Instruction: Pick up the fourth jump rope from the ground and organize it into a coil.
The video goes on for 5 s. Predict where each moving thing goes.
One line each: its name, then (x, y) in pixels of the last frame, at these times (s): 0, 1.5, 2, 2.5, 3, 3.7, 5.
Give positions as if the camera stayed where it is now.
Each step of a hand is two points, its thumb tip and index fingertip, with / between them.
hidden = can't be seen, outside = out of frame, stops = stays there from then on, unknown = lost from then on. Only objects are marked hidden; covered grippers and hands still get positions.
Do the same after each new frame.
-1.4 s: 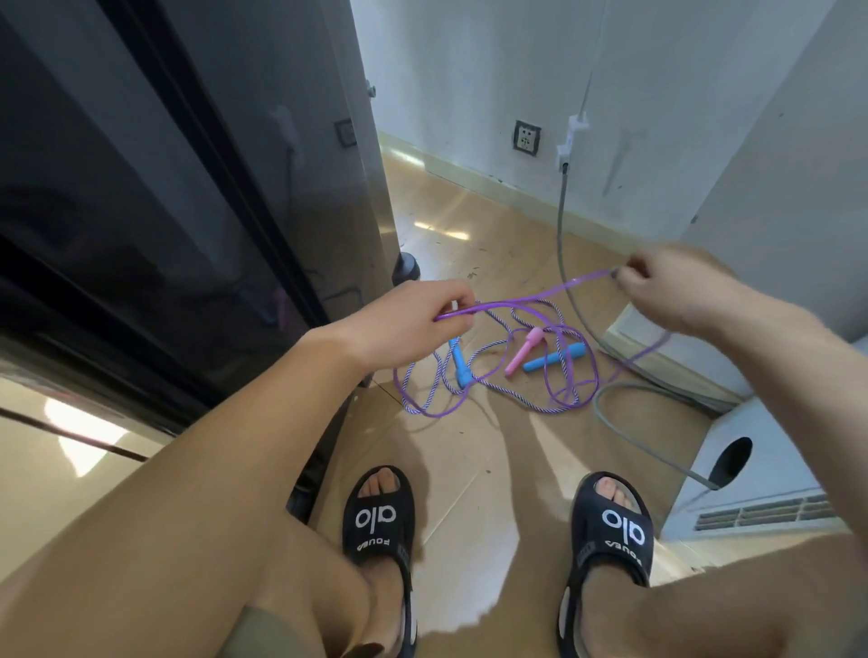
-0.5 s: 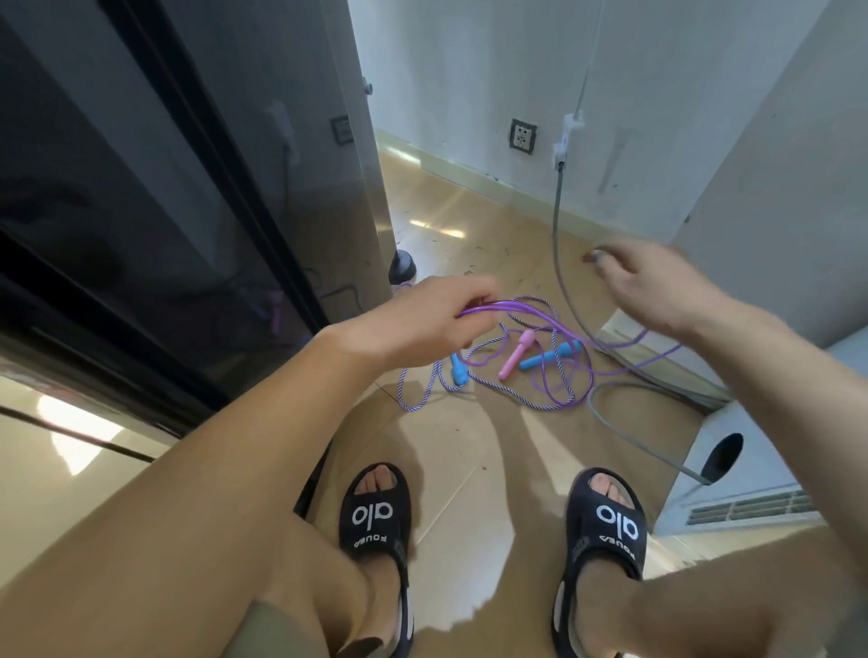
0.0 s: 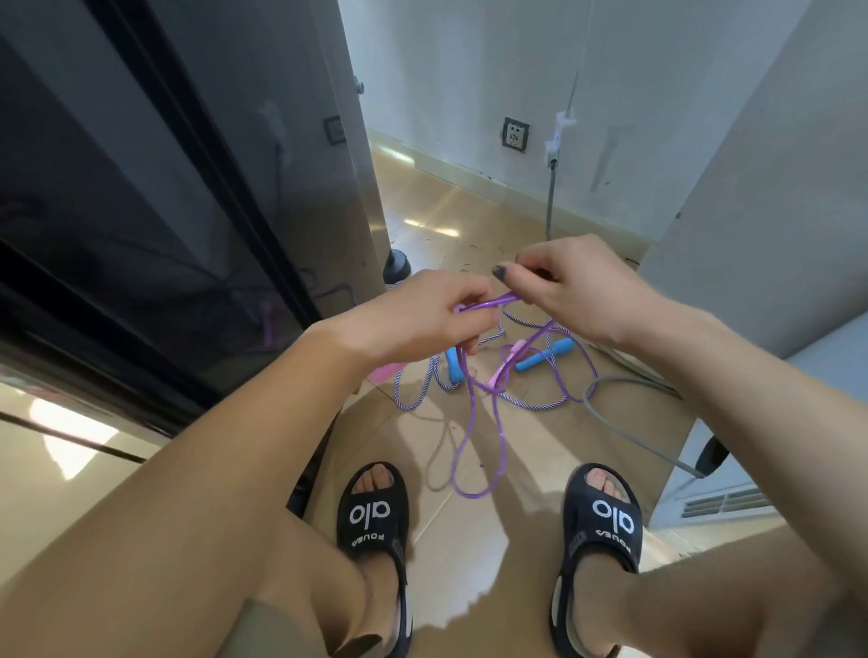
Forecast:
purple jump rope with pink handles: (486, 309) (484, 273) (501, 287) (492, 252) (496, 272) (499, 327) (497, 312)
left hand: (501, 310)/(486, 329) (468, 268)/(453, 290) (451, 266)/(431, 289) (447, 252)/(427, 279) (463, 311)/(437, 329) (504, 331)/(490, 339) (500, 316)/(484, 325)
right hand: (498, 265)/(548, 290) (523, 342)/(541, 333) (579, 366)/(596, 345) (521, 311)/(528, 327) (565, 246)/(567, 265) (517, 350)/(513, 344) (506, 272)/(551, 299)

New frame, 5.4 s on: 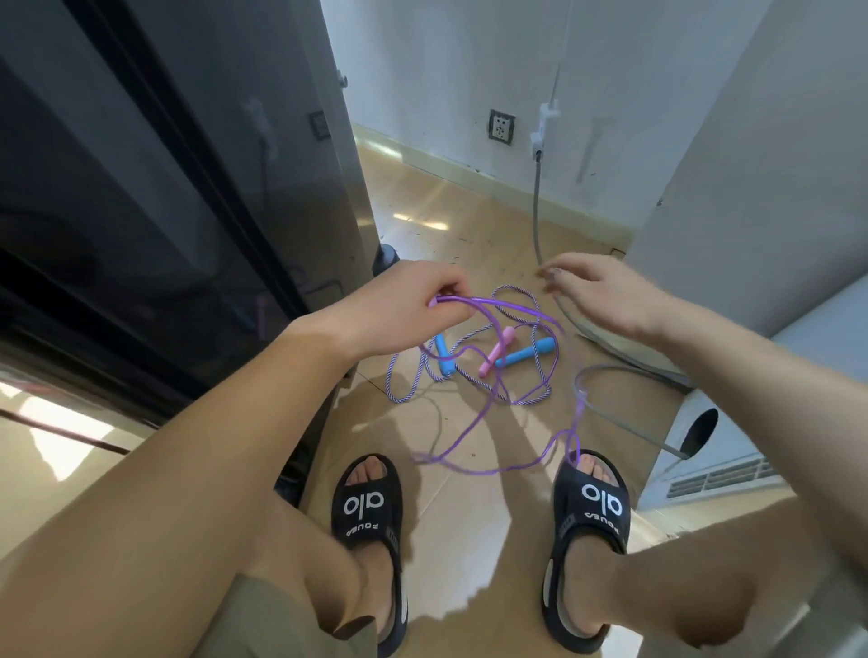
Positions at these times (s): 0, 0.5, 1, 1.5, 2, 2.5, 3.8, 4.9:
purple jump rope with pink handles: (486, 309) (475, 304) (469, 293) (484, 290) (475, 298) (466, 281) (444, 298) (442, 284)
left hand: (471, 302)/(463, 314) (456, 301)/(448, 304) (475, 297)/(458, 301) (469, 288)/(459, 293) (453, 290)/(443, 302) (473, 282)/(456, 296) (474, 301)/(452, 314) (455, 292)/(452, 281)
right hand: (551, 279)/(536, 290) (576, 231)/(596, 263) (483, 264)/(510, 303) (537, 255)/(535, 281) (572, 211)/(590, 256) (480, 260)/(499, 296) (460, 264)/(474, 315) (487, 242)/(488, 269)

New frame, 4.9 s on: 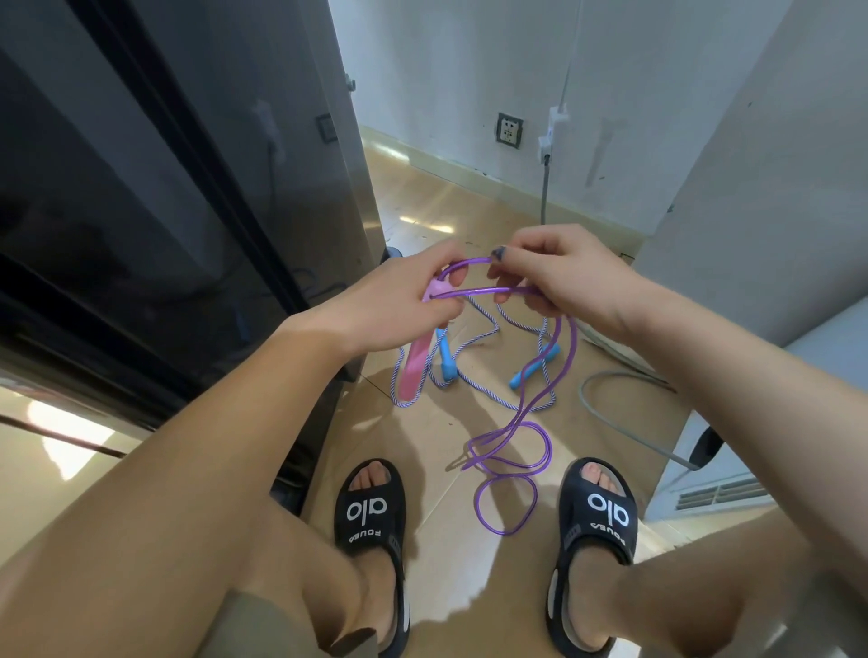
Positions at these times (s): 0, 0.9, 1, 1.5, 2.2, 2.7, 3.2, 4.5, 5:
purple jump rope with pink handles: (448, 293) (502, 273) (491, 272) (472, 281) (476, 284) (483, 273) (456, 235) (529, 343) (448, 317)
left hand: (461, 301)/(458, 291) (472, 315)/(454, 302) (496, 350)/(476, 291) (450, 304)/(453, 286) (463, 312)/(446, 303) (444, 312)/(428, 317) (440, 288)/(429, 293) (487, 354)/(473, 351) (408, 332)/(404, 331)
right hand: (494, 251)/(495, 278) (532, 228)/(522, 234) (522, 234)/(510, 239) (495, 223)/(501, 261) (493, 237)/(502, 266) (517, 209)/(489, 266) (496, 269)/(501, 286) (494, 294)/(522, 320) (449, 332)/(493, 362)

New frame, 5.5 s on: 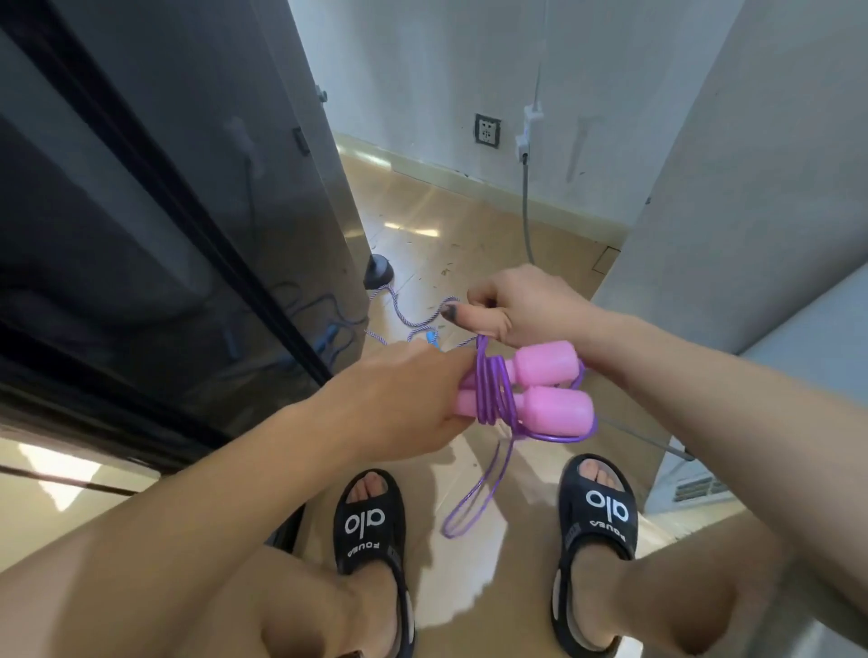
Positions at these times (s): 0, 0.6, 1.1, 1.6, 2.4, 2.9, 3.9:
purple jump rope with pink handles: (515, 391) (408, 314) (495, 376) (412, 311) (394, 266) (468, 366) (484, 396)
left hand: (479, 399)/(463, 382) (368, 341)/(369, 338) (452, 381)/(447, 378) (377, 346)/(374, 356) (384, 332)/(375, 327) (423, 373)/(419, 375) (440, 386)/(434, 371)
right hand: (441, 305)/(507, 318) (423, 338)/(477, 364) (436, 285)/(502, 305) (405, 332)/(466, 354) (443, 298)/(496, 337) (424, 272)/(488, 289) (412, 330)/(479, 330)

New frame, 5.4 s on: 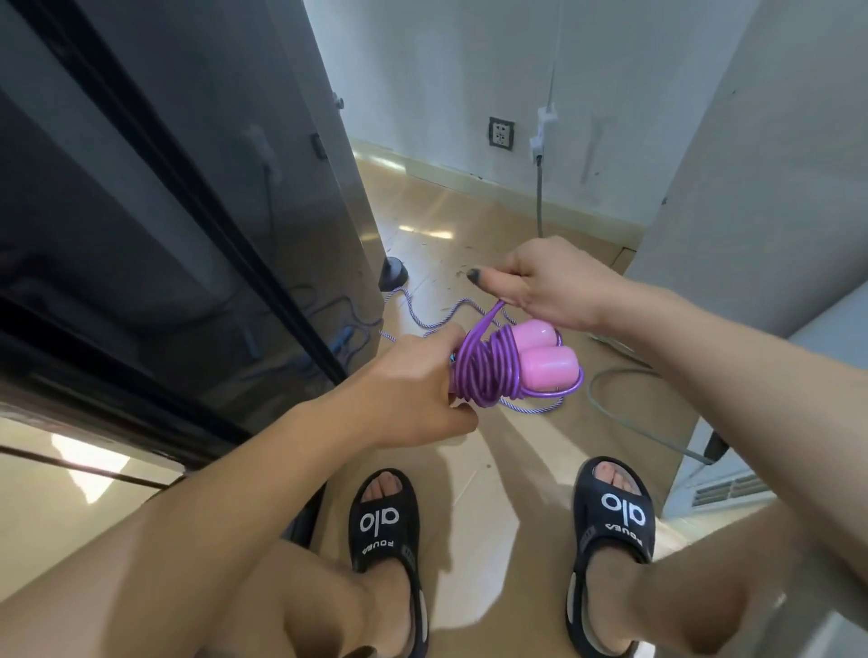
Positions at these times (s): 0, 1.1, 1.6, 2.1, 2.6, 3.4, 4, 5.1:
purple jump rope with pink handles: (502, 366) (435, 295) (447, 283) (450, 273) (435, 268) (438, 276) (444, 283) (460, 296)
left hand: (468, 407)/(466, 368) (431, 348)/(424, 330) (465, 296)/(443, 330) (470, 292)/(448, 321) (450, 277)/(424, 326) (454, 287)/(413, 347) (442, 279)/(409, 356) (452, 283)/(462, 361)
right hand: (471, 268)/(533, 279) (490, 278)/(484, 291) (489, 245)/(499, 243) (496, 226)/(482, 227) (462, 265)/(477, 265) (470, 279)/(479, 271) (468, 271)/(484, 272) (481, 272)/(491, 252)

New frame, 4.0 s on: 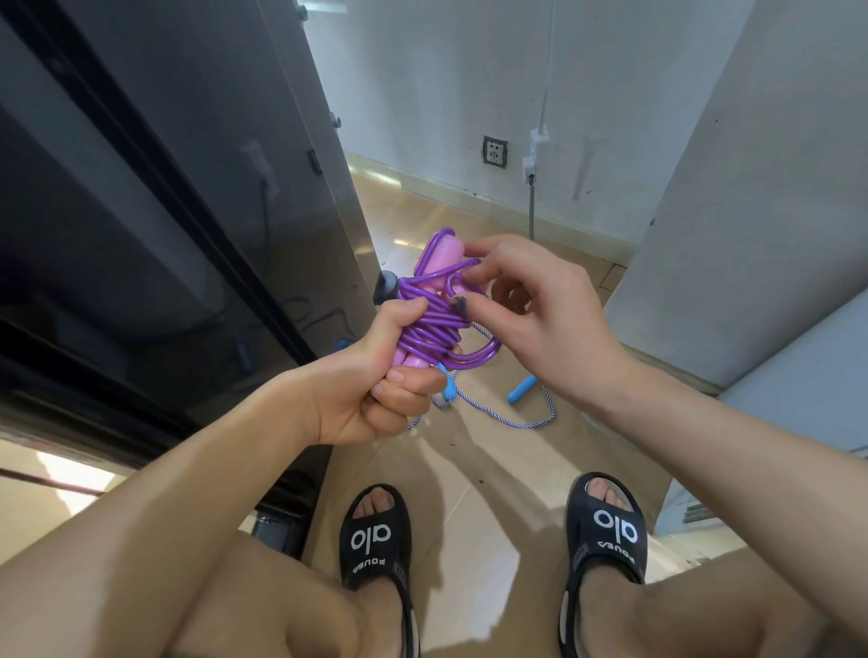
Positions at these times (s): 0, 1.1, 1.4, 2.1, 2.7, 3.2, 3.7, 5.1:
purple jump rope with pink handles: (437, 305) (452, 318) (450, 311) (453, 311) (445, 326) (440, 322) (442, 316) (426, 319)
left hand: (435, 302)/(402, 376) (445, 305)/(454, 382) (448, 298)/(437, 380) (446, 303)/(485, 369) (439, 315)/(437, 388) (440, 319)/(426, 384) (438, 309)/(420, 379) (432, 331)/(392, 371)
right hand: (461, 293)/(476, 294) (473, 294)/(482, 276) (485, 276)/(491, 267) (494, 270)/(489, 263) (486, 290)/(485, 285) (454, 339)/(476, 306) (479, 300)/(477, 282) (470, 298)/(474, 302)

